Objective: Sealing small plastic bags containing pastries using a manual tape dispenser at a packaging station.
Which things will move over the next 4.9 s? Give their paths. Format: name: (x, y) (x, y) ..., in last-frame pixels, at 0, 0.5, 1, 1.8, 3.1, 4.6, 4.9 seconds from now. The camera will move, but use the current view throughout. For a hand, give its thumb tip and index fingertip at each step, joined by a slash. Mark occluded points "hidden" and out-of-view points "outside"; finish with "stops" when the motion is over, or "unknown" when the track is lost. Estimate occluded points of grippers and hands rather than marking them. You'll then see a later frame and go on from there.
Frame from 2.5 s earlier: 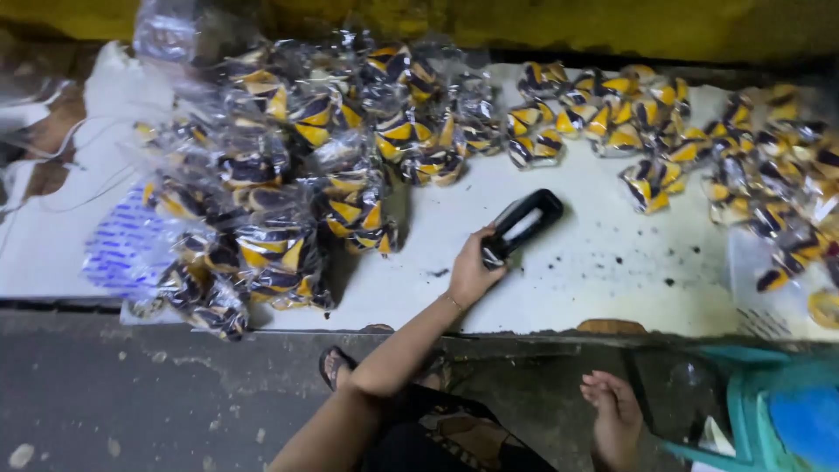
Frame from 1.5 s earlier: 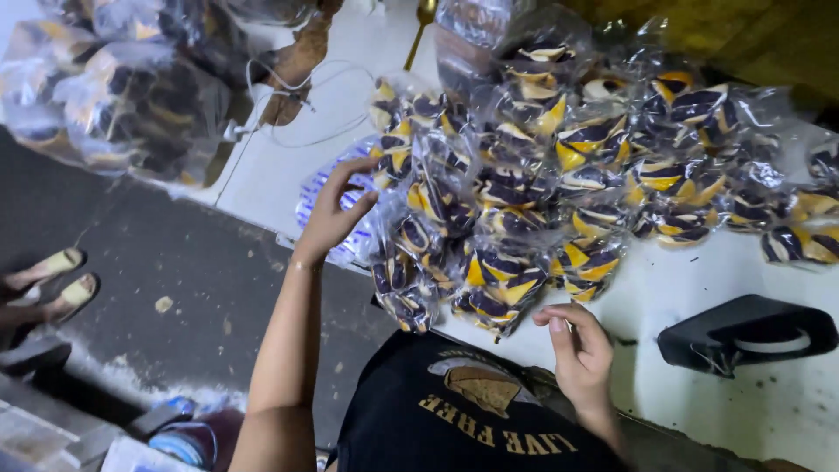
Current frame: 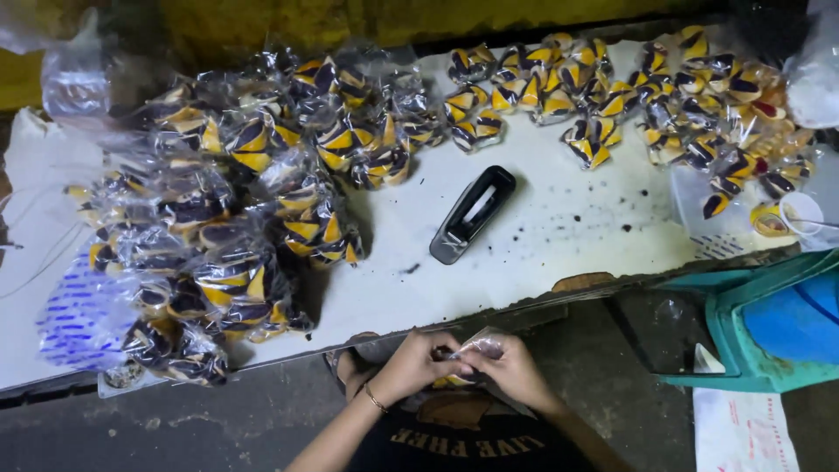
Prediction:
bagged purple and yellow pastry: (461, 367) (447, 373) (410, 353) (420, 333) (425, 327) (419, 305) (507, 281)
bagged purple and yellow pastry: (236, 286) (236, 286) (236, 286) (236, 286) (236, 286) (236, 286) (216, 258)
left hand: (471, 372)/(467, 361) (451, 367)/(460, 361) (411, 341)/(405, 346) (409, 312)/(397, 316) (403, 314)/(393, 321) (361, 285)/(352, 299) (211, 243)/(226, 246)
right hand: (462, 354)/(461, 354) (452, 369)/(457, 360) (410, 343)/(417, 346) (471, 295)/(479, 283) (451, 203)/(448, 209) (386, 290)/(393, 279) (476, 271)/(486, 262)

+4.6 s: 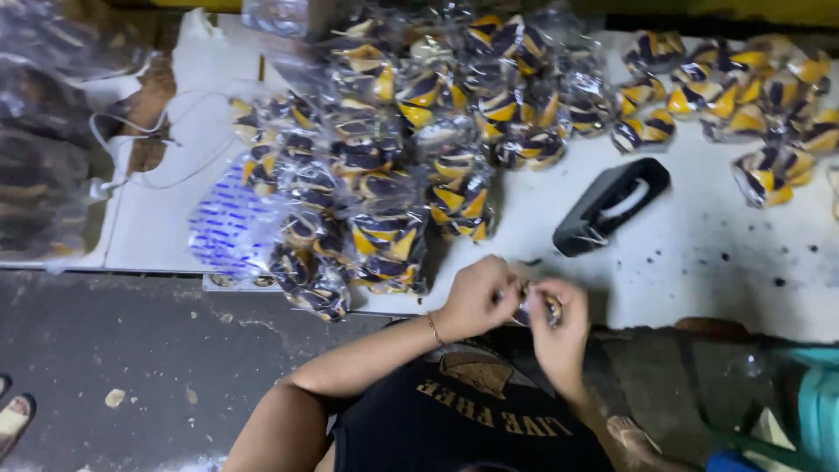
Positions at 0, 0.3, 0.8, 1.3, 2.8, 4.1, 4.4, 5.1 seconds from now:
bagged purple and yellow pastry: (535, 307) (629, 306) (730, 191) stops
bagged purple and yellow pastry: (387, 236) (377, 222) (394, 238) (455, 321) (546, 297) (703, 267) (711, 251) (711, 251)
bagged purple and yellow pastry: hidden hidden hidden hidden hidden hidden (457, 222) (605, 369)
left hand: (519, 288)/(503, 298) (394, 215)/(412, 223) (375, 227)/(369, 225) (495, 298)/(488, 295) (550, 276)/(546, 268) (364, 211)/(356, 171) (432, 216)/(433, 220) (599, 317)/(595, 317)
right hand: (533, 296)/(544, 287) (632, 300)/(642, 293) (419, 221)/(428, 222) (475, 322)/(471, 318) (593, 213)/(593, 219) (685, 281)/(731, 283) (491, 266)/(514, 224) (614, 364)/(614, 331)

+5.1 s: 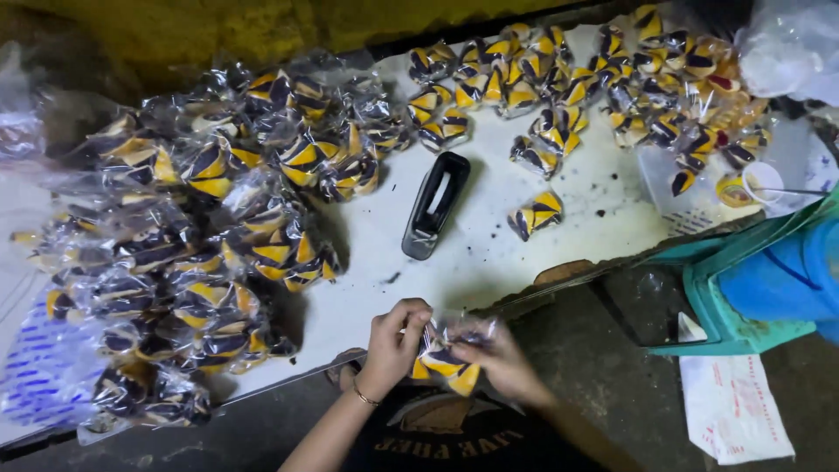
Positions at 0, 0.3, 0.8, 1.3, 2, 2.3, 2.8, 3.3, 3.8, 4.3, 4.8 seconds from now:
bagged purple and yellow pastry: (447, 359) (450, 365) (440, 378) (439, 378) (398, 304) (393, 299) (406, 300) (599, 169) stops
bagged purple and yellow pastry: hidden hidden hidden hidden hidden hidden hidden (329, 296) (430, 362) (450, 376) (441, 366)
left hand: (427, 313)/(428, 314) (459, 345)/(452, 352) (443, 371)/(443, 365) (431, 360)/(425, 367) (370, 284)/(367, 272) (359, 283)/(361, 278) (173, 285)/(118, 259) (285, 257)/(291, 261) (446, 323)/(444, 323) (445, 368)/(456, 372) (438, 356)/(430, 349)
right hand: (460, 350)/(454, 319) (455, 364)/(456, 360) (447, 361)/(447, 345) (437, 358)/(439, 363) (420, 243)/(428, 242) (381, 285)/(383, 273) (393, 310)/(405, 277) (477, 233)/(459, 206) (440, 349)/(437, 345) (445, 342)/(440, 329) (445, 349)/(447, 333)

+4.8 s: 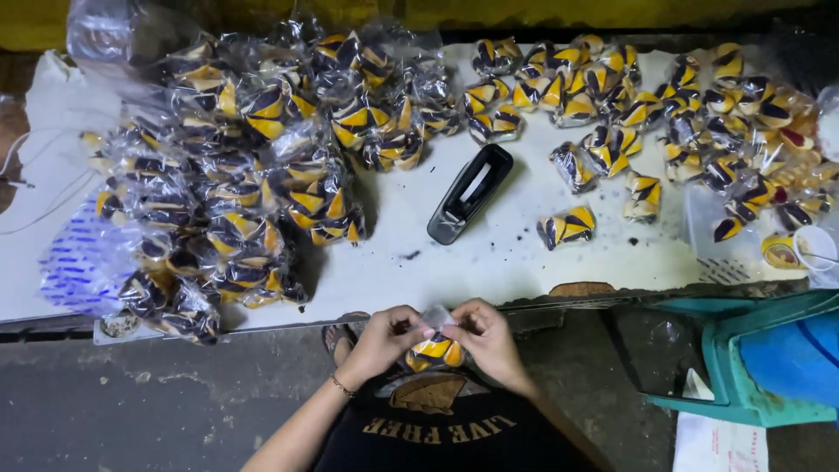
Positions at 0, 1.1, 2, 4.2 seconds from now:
bagged purple and yellow pastry: (435, 346) (413, 330) (443, 357) (606, 213)
left hand: (435, 335)/(428, 327) (403, 312)/(413, 304) (430, 330)/(424, 326) (341, 221)/(337, 222)
right hand: (443, 332)/(449, 317) (420, 307)/(426, 298) (440, 326)/(443, 334) (368, 248)/(395, 203)

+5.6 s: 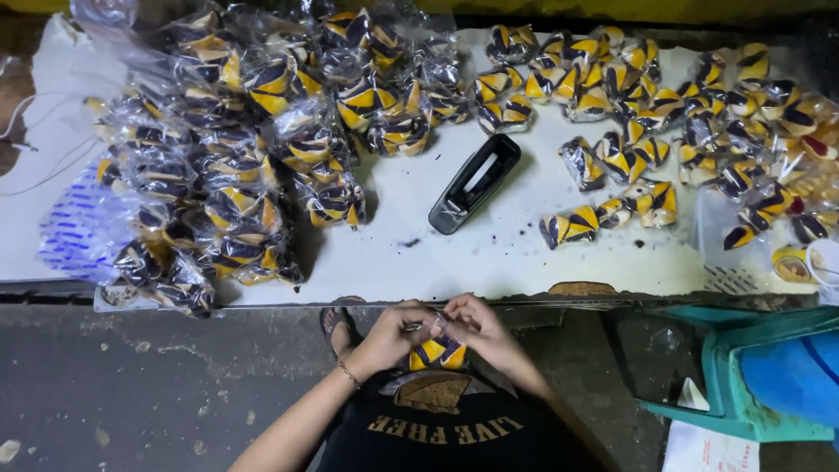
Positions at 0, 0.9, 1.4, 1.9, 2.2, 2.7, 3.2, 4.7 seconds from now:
bagged purple and yellow pastry: (438, 349) (419, 319) (393, 251) (393, 254) (489, 216) (659, 160) stops
bagged purple and yellow pastry: hidden hidden hidden hidden hidden (420, 241) (433, 347) (412, 268)
left hand: (443, 331)/(446, 327) (412, 301)/(403, 292) (388, 236)/(379, 226) (383, 251)/(382, 245) (294, 149)/(263, 115) (387, 202)/(387, 198) (439, 324)/(434, 320) (382, 236)/(379, 220)
right hand: (444, 324)/(445, 315) (426, 290)/(440, 291) (446, 230)/(452, 229) (391, 243)/(409, 227) (494, 219)/(509, 214) (413, 233)/(425, 200) (434, 326)/(432, 319) (452, 191)/(459, 196)

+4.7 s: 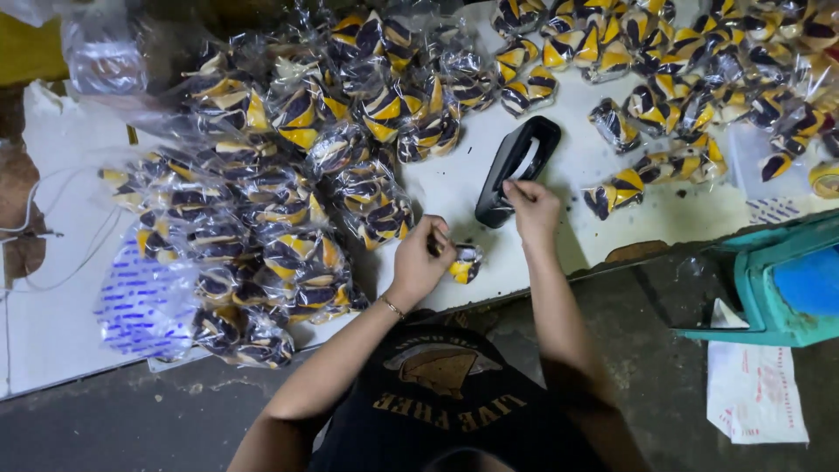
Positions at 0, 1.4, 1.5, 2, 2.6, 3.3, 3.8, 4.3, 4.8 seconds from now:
bagged purple and yellow pastry: (463, 264) hidden hidden (662, 155) stops
bagged purple and yellow pastry: (385, 220) (462, 233) (481, 233) (499, 315) (466, 319) (471, 293) (495, 271) (519, 271) (493, 269)
left hand: (450, 248)/(445, 232) (449, 221)/(459, 228) (484, 233)/(482, 225) (505, 283)/(502, 286) (478, 300)/(474, 286) (465, 271)/(464, 256) (483, 251)/(485, 241) (507, 256)/(508, 255) (470, 243)/(469, 229)
right hand: (503, 185)/(509, 187) (464, 244)/(461, 206) (467, 228)/(466, 222) (502, 295)/(502, 289) (478, 300)/(482, 288) (475, 242)/(499, 241) (507, 233)/(511, 233) (544, 255)/(538, 258) (480, 286)/(494, 257)

